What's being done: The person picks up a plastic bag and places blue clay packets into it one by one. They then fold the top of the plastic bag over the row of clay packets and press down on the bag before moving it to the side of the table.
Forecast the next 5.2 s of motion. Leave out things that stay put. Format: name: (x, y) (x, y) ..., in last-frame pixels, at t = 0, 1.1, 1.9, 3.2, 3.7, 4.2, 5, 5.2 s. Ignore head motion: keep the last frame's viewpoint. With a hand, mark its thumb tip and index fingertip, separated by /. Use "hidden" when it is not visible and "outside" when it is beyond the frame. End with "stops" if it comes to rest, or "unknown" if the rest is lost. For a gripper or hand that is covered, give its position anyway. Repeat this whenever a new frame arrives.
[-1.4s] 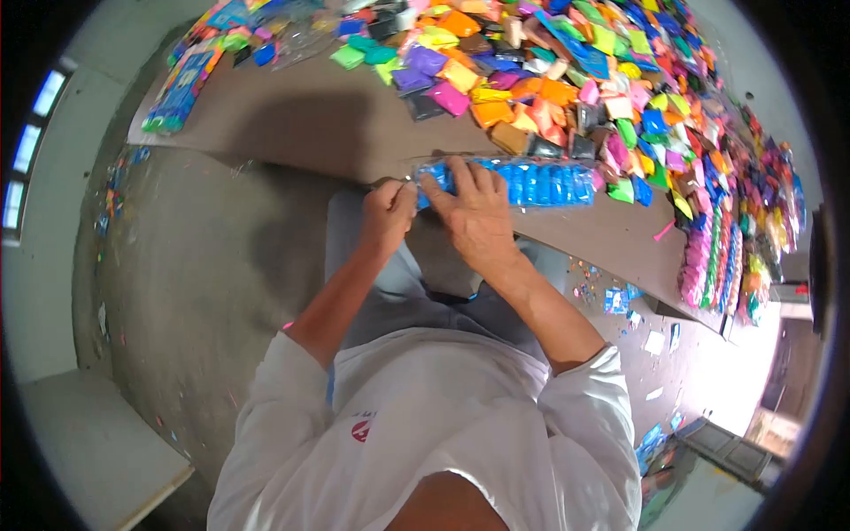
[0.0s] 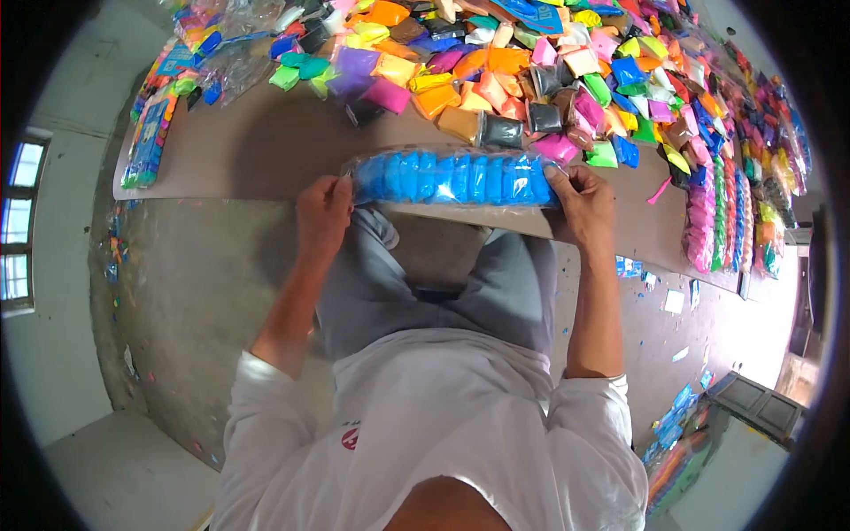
clear plastic bag of blue clay packets: (454, 179) (449, 174) (447, 188) (453, 164) (464, 168) (480, 176) (466, 171) (461, 171)
left hand: (347, 176)/(352, 197) (365, 159)/(356, 168) (333, 153)/(342, 172) (330, 155)/(340, 178) (333, 153)/(342, 175) (388, 150)/(376, 161) (340, 129)/(347, 153) (294, 125)/(291, 138)
right hand: (552, 169)/(554, 182) (482, 173)/(500, 132) (446, 194)/(463, 148) (470, 198)/(465, 153) (537, 205)/(575, 143) (548, 222)/(570, 166) (462, 199)/(457, 132) (455, 205)/(444, 140)

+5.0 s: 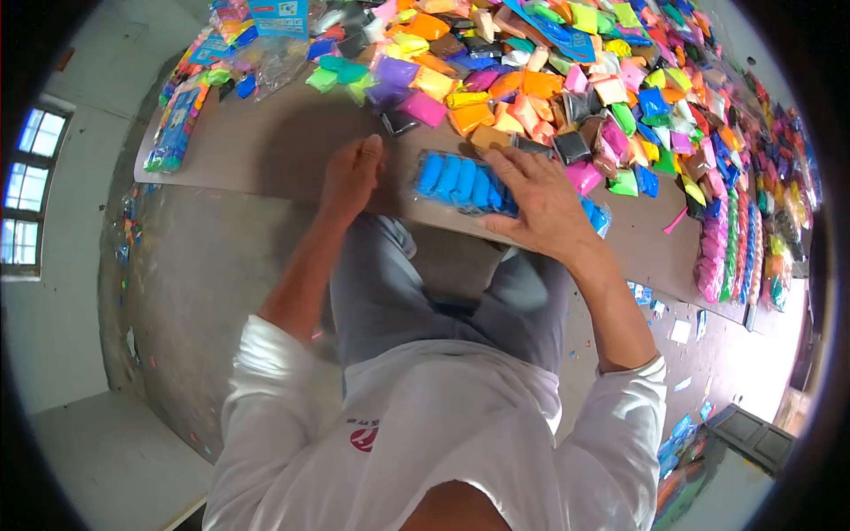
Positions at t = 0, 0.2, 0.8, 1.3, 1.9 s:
clear plastic bag of blue clay packets: (499, 190) (493, 189) (520, 195) (533, 203) (536, 211)
left hand: (379, 136)/(382, 161) (331, 127)/(325, 140) (343, 151)/(332, 162) (340, 142)/(330, 156) (336, 138)/(327, 148)
right hand: (492, 217)/(494, 151) (484, 222)/(479, 158) (421, 212)/(412, 160) (470, 230)/(479, 163) (504, 245)/(511, 177)

